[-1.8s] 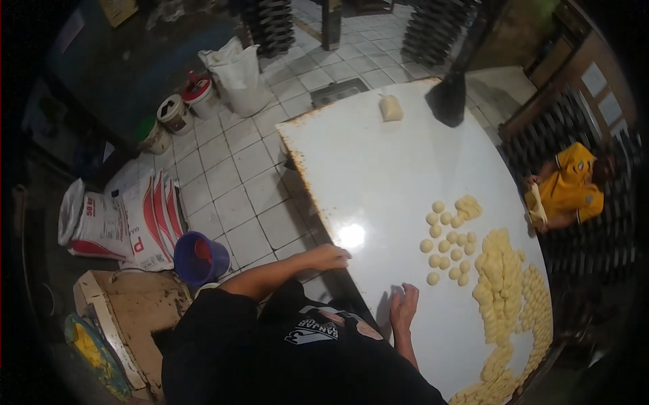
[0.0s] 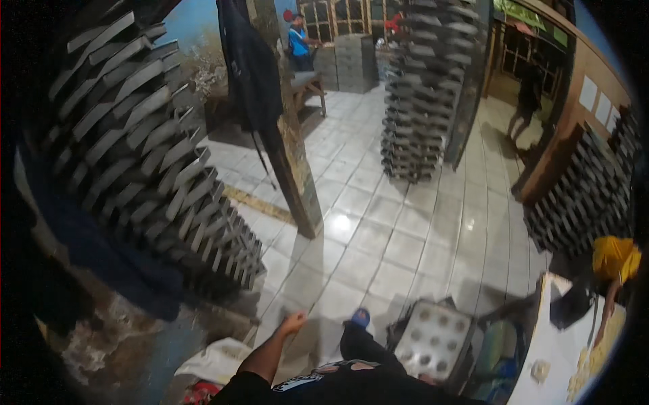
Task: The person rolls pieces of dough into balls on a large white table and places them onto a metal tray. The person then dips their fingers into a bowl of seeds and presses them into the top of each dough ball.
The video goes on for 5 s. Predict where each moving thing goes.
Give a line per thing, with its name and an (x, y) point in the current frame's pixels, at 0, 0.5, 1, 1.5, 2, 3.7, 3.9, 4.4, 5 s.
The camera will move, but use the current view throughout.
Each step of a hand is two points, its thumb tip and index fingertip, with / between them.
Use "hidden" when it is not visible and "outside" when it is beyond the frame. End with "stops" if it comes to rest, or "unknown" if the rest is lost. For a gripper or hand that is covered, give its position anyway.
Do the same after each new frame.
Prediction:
left hand: (314, 317)/(310, 313) (354, 217)/(350, 218) (357, 134)/(355, 137) (317, 119)/(317, 120) (356, 83)/(355, 86) (426, 58)/(424, 60) (431, 55)/(431, 57) (444, 51)/(444, 53) (465, 48)/(467, 50)
right hand: (414, 375)/(419, 374) (408, 214)/(414, 212) (414, 203)/(418, 207) (362, 95)/(364, 97) (400, 114)/(403, 117) (442, 61)/(445, 62) (445, 65)/(445, 67) (451, 66)/(451, 67) (445, 62)/(444, 63)

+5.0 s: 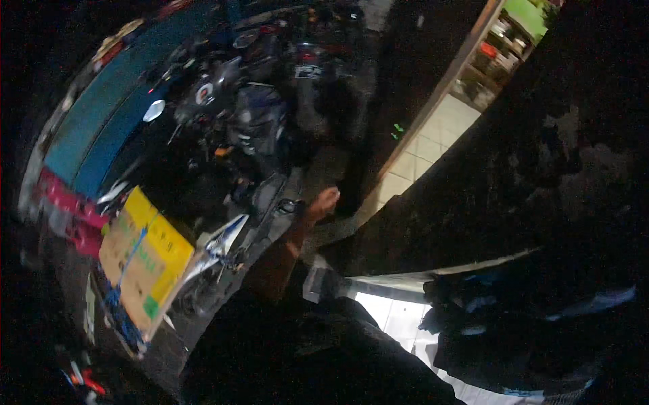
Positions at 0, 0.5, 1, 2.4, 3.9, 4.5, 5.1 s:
left hand: (335, 196)/(345, 187) (391, 128)/(385, 137) (403, 148)/(393, 161) (398, 360)/(398, 354) (531, 370)/(528, 367) (547, 361)/(546, 361) (566, 357)/(565, 355)
right hand: (388, 337)/(385, 339) (381, 339)/(379, 337) (344, 341)/(347, 344) (341, 392)/(340, 392) (503, 401)/(497, 404) (521, 403)/(518, 404) (547, 382)/(546, 384)

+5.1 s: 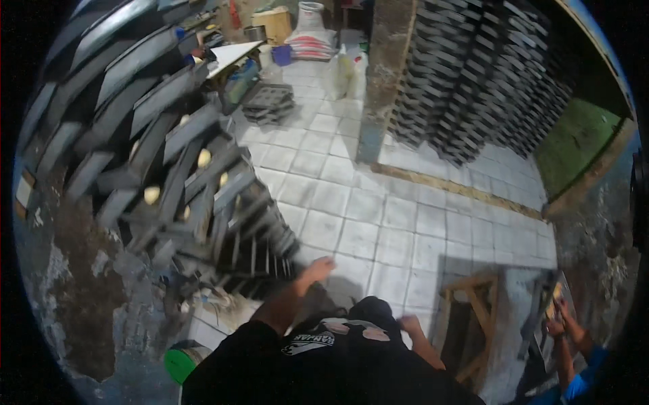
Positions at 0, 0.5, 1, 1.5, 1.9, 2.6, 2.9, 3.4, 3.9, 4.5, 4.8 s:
left hand: (335, 264)/(332, 260) (312, 185)/(308, 190) (278, 142)/(276, 150) (275, 103)/(274, 109) (273, 93)/(272, 99) (292, 52)/(291, 56) (284, 36)/(284, 38) (256, 32)/(255, 34) (235, 54)/(236, 58) (207, 45)/(206, 48) (208, 53)/(209, 55)
right hand: (396, 322)/(400, 323) (396, 207)/(397, 212) (350, 131)/(354, 134) (341, 113)/(344, 116) (320, 73)/(321, 76) (327, 57)/(328, 58) (312, 42)/(312, 43) (282, 41)/(283, 41) (243, 42)/(243, 43) (206, 40)/(206, 41) (190, 48)/(189, 48)

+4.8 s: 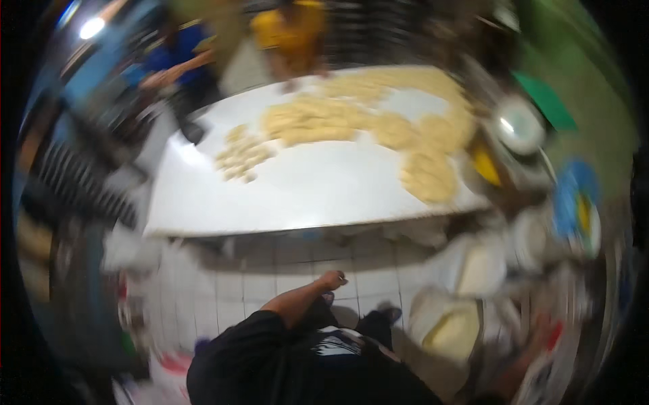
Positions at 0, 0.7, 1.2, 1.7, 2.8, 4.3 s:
red-handled scissors: (549, 335) (348, 300) (172, 206) (156, 155) (131, 200) (139, 211)
left hand: (349, 282)/(343, 279) (325, 309)/(323, 307) (225, 291)/(226, 290) (175, 287)/(177, 287) (176, 222)/(181, 220) (208, 217)/(216, 216)
right hand: (512, 294)/(513, 293) (491, 272)/(495, 270) (217, 184)/(227, 192) (175, 149)/(183, 156) (197, 209)/(202, 217) (213, 235)/(217, 240)

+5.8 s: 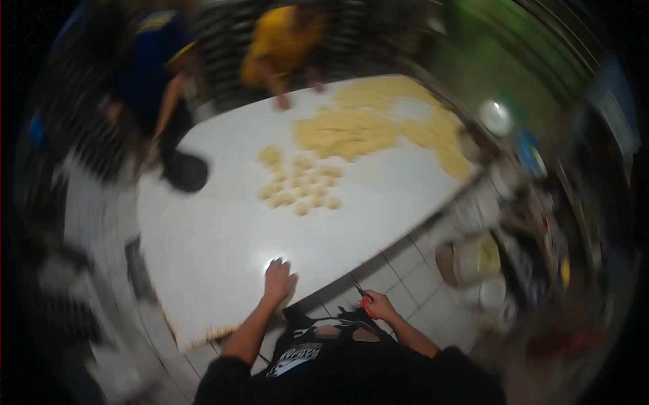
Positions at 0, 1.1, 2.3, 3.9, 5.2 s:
red-handled scissors: (365, 300) (505, 259) hidden hidden hidden
left hand: (299, 277)/(293, 266) (449, 248)/(440, 246) (408, 317)/(398, 319) (178, 391)/(183, 393) outside
right hand: (360, 303)/(367, 296) (512, 258)/(512, 259) (430, 295)/(427, 297) (206, 312)/(206, 300) (210, 309)/(221, 288)

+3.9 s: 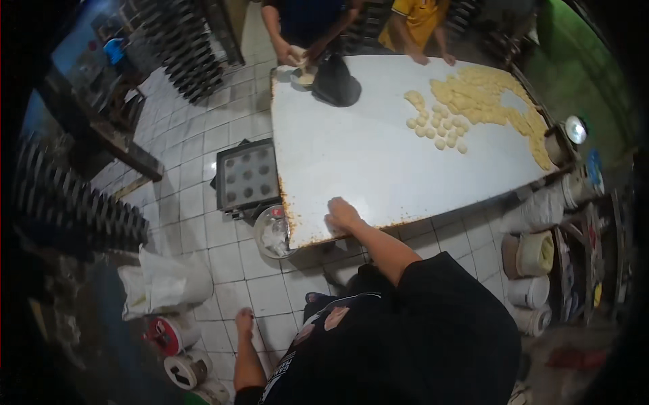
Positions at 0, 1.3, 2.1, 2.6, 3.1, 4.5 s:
left hand: (249, 307)/(252, 311) (251, 332)/(253, 333) (219, 289)/(222, 289) (214, 281)/(215, 279) (200, 295)/(203, 296) (210, 287)/(213, 288)
right hand: (328, 217)/(330, 206) (333, 215)/(350, 196) (312, 220)/(328, 197) (314, 219)/(329, 197) (292, 200)/(301, 194) (290, 282)/(296, 284)

